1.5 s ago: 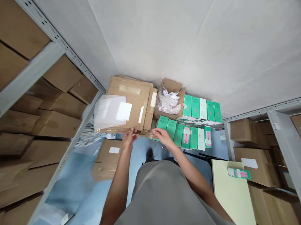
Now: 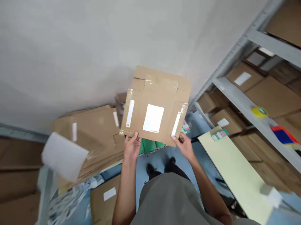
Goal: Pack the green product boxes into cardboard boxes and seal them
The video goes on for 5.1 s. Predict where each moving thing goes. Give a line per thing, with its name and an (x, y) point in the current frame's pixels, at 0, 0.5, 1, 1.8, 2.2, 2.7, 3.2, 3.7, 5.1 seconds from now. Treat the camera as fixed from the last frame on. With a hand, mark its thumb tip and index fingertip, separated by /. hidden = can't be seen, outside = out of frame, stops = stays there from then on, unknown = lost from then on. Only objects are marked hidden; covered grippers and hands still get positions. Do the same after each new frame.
brown cardboard box with white labels: (156, 108) (237, 135) (276, 164) (267, 164) (273, 165) (271, 162) (265, 162) (266, 160) (252, 160)
left hand: (138, 131)/(134, 130) (209, 131)/(202, 128) (249, 146)/(241, 142) (250, 152)/(242, 147) (250, 152)/(246, 147) (250, 150)/(249, 149) (253, 165)/(250, 156) (251, 157)/(251, 143) (236, 146)/(232, 153)
right hand: (172, 137)/(174, 137) (273, 171)/(280, 171) (288, 187)/(283, 186) (272, 182)/(266, 178) (281, 180)/(273, 180) (277, 174)/(268, 173) (261, 175)/(260, 170) (267, 170)/(261, 170) (268, 172)/(248, 165)

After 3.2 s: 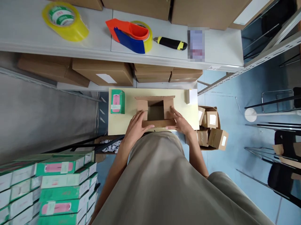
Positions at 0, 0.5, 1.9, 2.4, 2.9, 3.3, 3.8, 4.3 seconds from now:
brown cardboard box with white labels: (155, 112) (154, 107) (154, 112) (150, 111) (151, 111) (151, 113) (150, 107) (150, 107)
left hand: (153, 124)/(147, 111) (149, 111)/(135, 95) (137, 107)/(145, 112) (133, 106)/(135, 107) (137, 107)/(135, 108) (137, 108)/(135, 108) (123, 70)/(127, 68) (124, 72)/(128, 71)
right hand: (163, 126)/(165, 112) (168, 107)/(169, 104) (171, 104)/(161, 109) (166, 103)/(159, 104) (166, 103)/(164, 105) (166, 105)/(166, 105) (143, 56)/(144, 43) (131, 48)/(132, 34)

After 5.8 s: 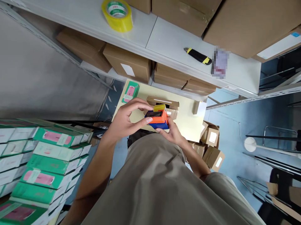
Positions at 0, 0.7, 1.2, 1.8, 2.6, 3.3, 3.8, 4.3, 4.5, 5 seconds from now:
orange and blue tape dispenser: (158, 117) (165, 115) (160, 116) (171, 104) (165, 107) (164, 108) (164, 108) (202, 112) (198, 113) (187, 115)
left hand: (152, 118)/(153, 111) (157, 111)/(163, 109) (156, 106)/(153, 108) (142, 100)/(140, 104) (142, 102)/(139, 105) (146, 106)/(145, 107) stops
right hand: (156, 130)/(159, 120) (161, 126)/(164, 118) (159, 125)/(164, 120) (170, 108)/(178, 107) (163, 110)/(170, 111) (163, 113)/(169, 112) (160, 113)/(168, 115) (199, 117)/(205, 119) (194, 118)/(200, 120) (183, 118)/(185, 116)

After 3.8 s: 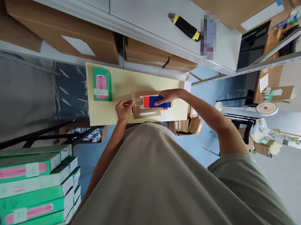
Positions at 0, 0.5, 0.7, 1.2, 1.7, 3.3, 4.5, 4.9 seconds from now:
brown cardboard box with white labels: (145, 105) (145, 105) (145, 105) (145, 105) (145, 105) (144, 90) (138, 100) (135, 102)
orange and blue tape dispenser: (156, 101) (190, 98) (185, 99) (172, 101) hidden (174, 106) stops
left hand: (133, 101)/(131, 102) (131, 101)/(128, 101) (131, 102)/(128, 101) (130, 101)/(129, 101) (130, 100)/(129, 98) (123, 107)/(122, 99) (119, 106)/(118, 111) (128, 113)/(135, 108)
right hand: (153, 108)/(160, 107) (190, 103)/(194, 103) (184, 104)/(189, 103) (172, 104)/(173, 101) unknown

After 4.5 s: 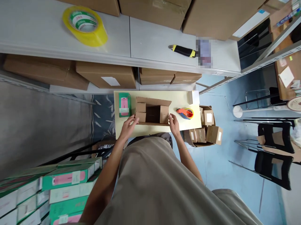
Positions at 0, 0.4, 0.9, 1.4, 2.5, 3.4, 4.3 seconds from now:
brown cardboard box with white labels: (152, 112) (151, 115) (151, 113) (152, 112) outside outside outside
left hand: (138, 118)/(137, 123) (145, 124)/(150, 119) (135, 123)/(134, 118) (141, 122)/(139, 119) outside outside unknown
right hand: (170, 116)/(168, 114) (157, 118)/(158, 104) (171, 111)/(172, 110) (169, 108)/(172, 115) outside/(72, 207) outside outside

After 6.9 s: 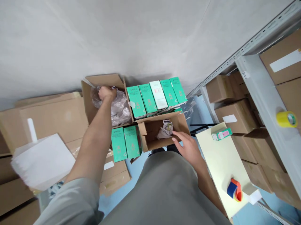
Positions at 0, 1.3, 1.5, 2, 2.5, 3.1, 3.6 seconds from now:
brown cardboard box with white labels: (162, 132) (162, 132) (178, 133) (233, 159) (240, 162) (238, 163) (243, 165)
left hand: (118, 86)/(114, 86) (140, 135)/(136, 134) (154, 131)/(150, 130) (218, 144)/(216, 143) (229, 146)/(228, 146) (218, 138)/(218, 132) unknown
right hand: (174, 138)/(170, 132) (190, 132)/(190, 136) (202, 141)/(202, 145) (243, 175)/(241, 178) (247, 180)/(244, 180) (244, 179)/(242, 179) (249, 179)/(247, 178)

